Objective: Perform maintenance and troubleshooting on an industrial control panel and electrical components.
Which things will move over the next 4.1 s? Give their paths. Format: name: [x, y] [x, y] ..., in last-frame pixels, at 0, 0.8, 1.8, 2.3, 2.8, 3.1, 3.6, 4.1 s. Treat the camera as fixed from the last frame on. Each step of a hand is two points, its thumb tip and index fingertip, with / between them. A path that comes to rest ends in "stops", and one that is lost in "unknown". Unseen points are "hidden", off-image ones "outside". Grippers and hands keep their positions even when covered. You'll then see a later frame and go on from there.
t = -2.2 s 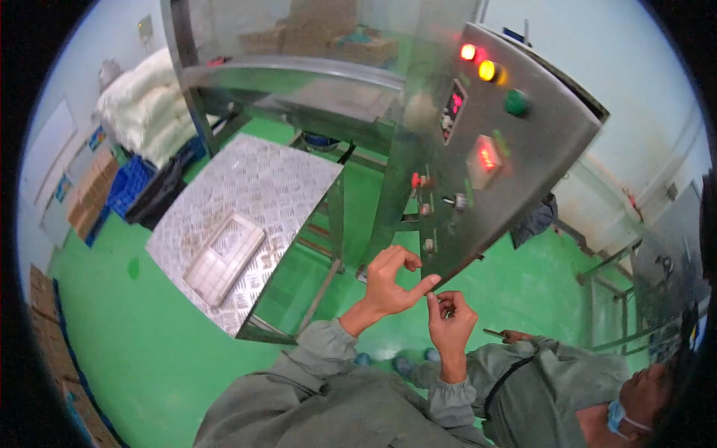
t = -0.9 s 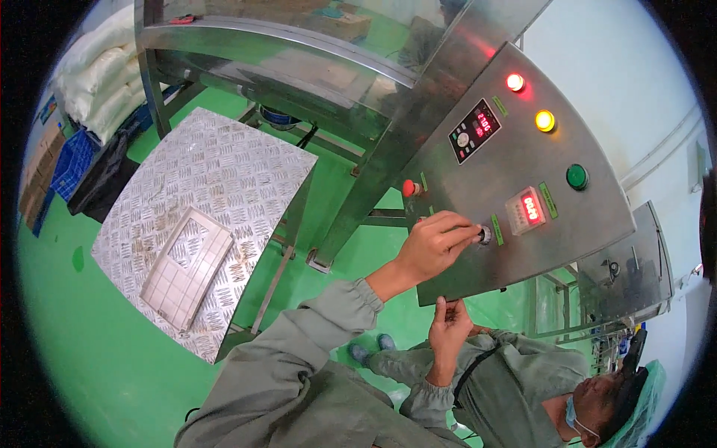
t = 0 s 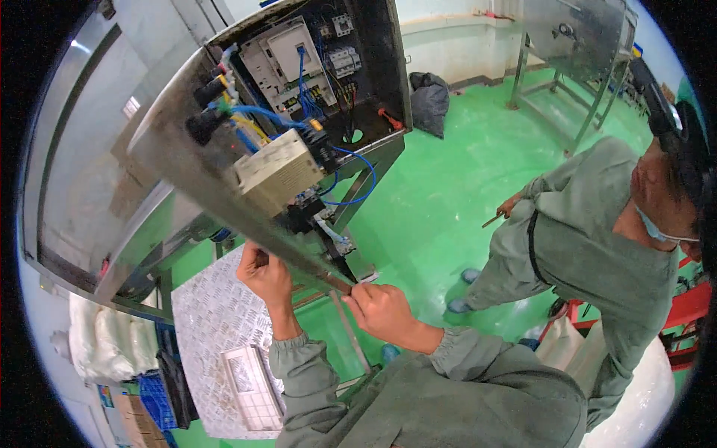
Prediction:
steel control panel door: [230, 190] [207, 193] [211, 196] [210, 192] [279, 177] [315, 136] [310, 151] [242, 184]
left hand: [277, 239]/[274, 238] [270, 253]/[263, 244] [272, 261]/[274, 252] [280, 257]/[275, 249] [276, 237]/[279, 226] [293, 220]/[291, 207] [295, 210]/[295, 201] [293, 219]/[298, 218]
right hand: [348, 299]/[360, 298] [325, 311]/[337, 309] [327, 309]/[335, 306] [329, 307]/[338, 305] [341, 303]/[354, 304] [364, 288]/[379, 291] [363, 289]/[376, 292] [349, 299]/[360, 296]

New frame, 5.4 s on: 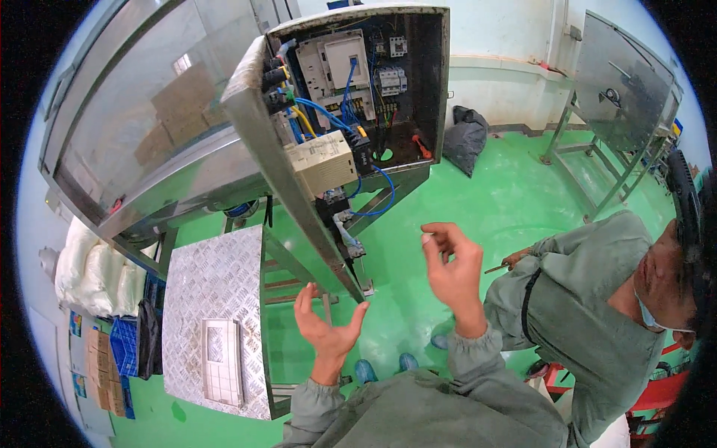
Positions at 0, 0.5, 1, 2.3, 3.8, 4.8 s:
steel control panel door: [289, 179] [279, 180] [263, 177] [238, 179] [236, 185] [236, 193]
blue network cable: [389, 185] [389, 185] [389, 185] [335, 137] [334, 140] [338, 145]
left hand: [356, 300]/[311, 283] [351, 293]/[320, 282] [342, 302]/[312, 292] [322, 308]/[292, 303] [331, 309]/[290, 293] [333, 311]/[292, 291]
right hand: [427, 236]/[430, 220] [427, 174]/[429, 172] [384, 77]/[378, 78] [349, 74]/[356, 67] [363, 70]/[367, 76] [367, 73]/[372, 78]

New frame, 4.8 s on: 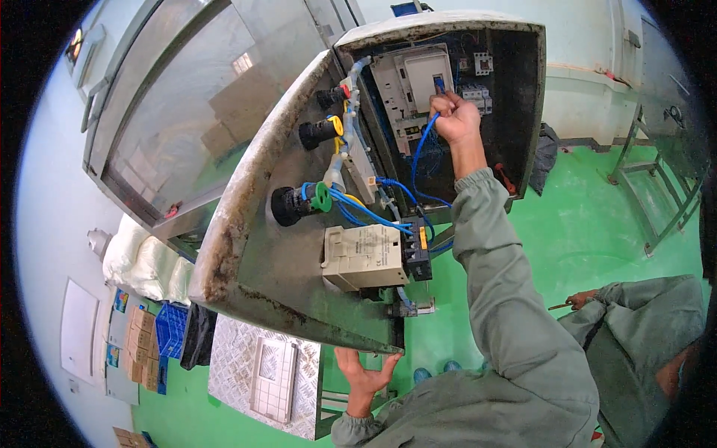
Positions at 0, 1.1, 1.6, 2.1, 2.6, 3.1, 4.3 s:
steel control panel door: [300, 224] [400, 206] [427, 200] [406, 195] [361, 211] [323, 213] [316, 210]
blue network cable: [414, 174] hidden hidden hidden [422, 150] [410, 158] [412, 155]
left hand: [397, 354]/[357, 332] [406, 352]/[370, 333] [410, 350]/[375, 327] [410, 349]/[372, 328] [405, 350]/[366, 330] [398, 353]/[347, 330] [391, 352]/[338, 334]
right hand: [445, 91]/[451, 98] [436, 80]/[438, 79] [441, 94]/[448, 90] [452, 78]/[451, 77] [447, 85]/[445, 83] [439, 87]/[443, 88] [429, 79]/[432, 86]

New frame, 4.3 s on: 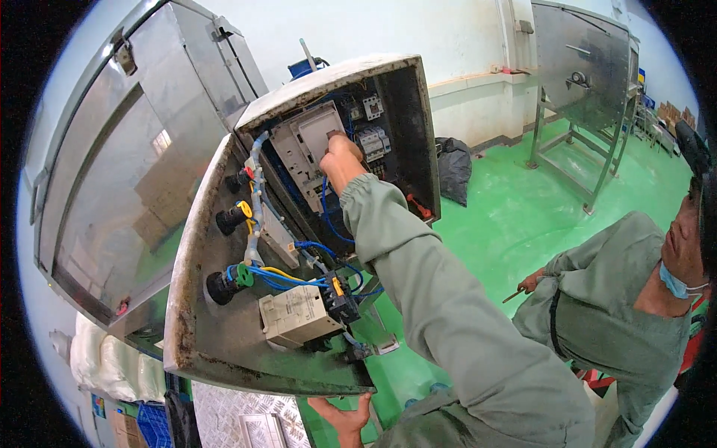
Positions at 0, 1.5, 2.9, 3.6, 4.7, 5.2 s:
steel control panel door: [252, 286] [245, 298] [246, 297] [243, 305] [313, 277] [313, 277]
white plastic inverter cover: [262, 432] [262, 432] [262, 432] [262, 432] outside outside
blue network cable: [326, 213] [324, 222] [339, 227] [337, 237] [425, 336] [399, 338]
left hand: [365, 396]/[309, 394] [371, 399]/[315, 391] [377, 397]/[323, 387] [376, 402]/[322, 391] [307, 433]/[262, 437] outside
right hand: [328, 137]/[331, 143] [332, 140]/[334, 139] [339, 140]/[343, 137] [335, 147]/[338, 143] [450, 326]/[444, 322] [452, 351]/[446, 344]

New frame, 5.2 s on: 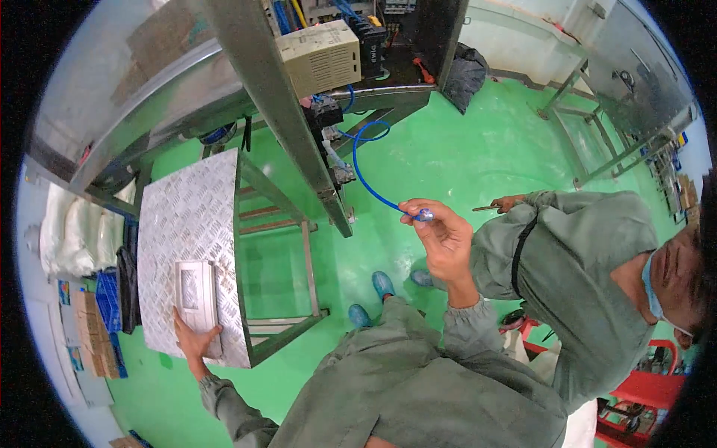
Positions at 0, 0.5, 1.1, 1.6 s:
steel control panel door: [274, 95] [274, 95] [274, 95] [294, 59]
white plastic inverter cover: [197, 306] [234, 313] [377, 281] [527, 150]
blue network cable: [361, 179] [381, 170] [378, 154] [364, 157]
left hand: [216, 330]/[169, 307] [265, 376]/[215, 310] [321, 369]/[336, 270] [455, 252]/[443, 152]
right hand: [416, 217]/[412, 205] [441, 174]/[443, 163] [426, 181]/[425, 176] [395, 186]/[389, 184]

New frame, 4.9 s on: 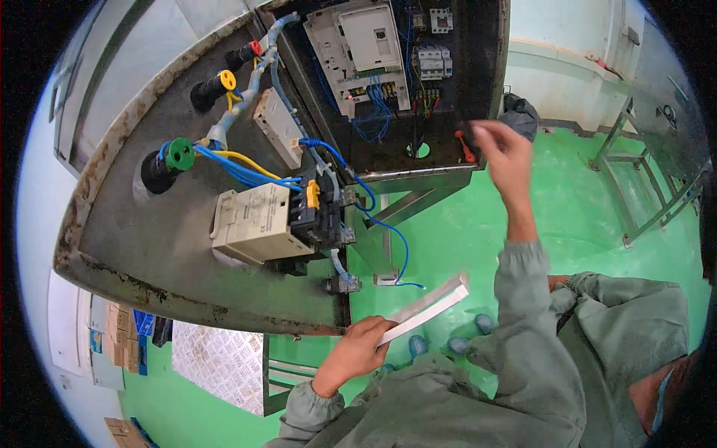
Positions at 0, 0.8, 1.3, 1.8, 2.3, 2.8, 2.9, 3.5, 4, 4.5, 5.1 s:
steel control panel door: [202, 190] [202, 190] [202, 190] [202, 190] [202, 190] [202, 190] [202, 190] [202, 190] [335, 174] [271, 167] [289, 183]
white plastic inverter cover: [423, 311] [407, 308] [405, 307] [410, 314] [406, 332] [437, 329] [438, 330] [397, 346] [382, 351] [367, 356] [364, 364]
left hand: [388, 340]/[392, 324] [373, 340]/[379, 325] [374, 338]/[378, 324] [376, 342]/[378, 329] [371, 357]/[375, 345] [403, 367]/[410, 349] [406, 371]/[414, 350] [303, 271]/[294, 251] [334, 250]/[325, 229] [305, 256]/[302, 241] [290, 260]/[257, 237]
right hand: [476, 133]/[473, 130] [375, 109]/[381, 102] [387, 135]/[387, 128] [438, 155]/[438, 150] [506, 228]/[499, 222] [416, 365]/[468, 305] [410, 371]/[468, 304] [360, 392]/[412, 332] unknown

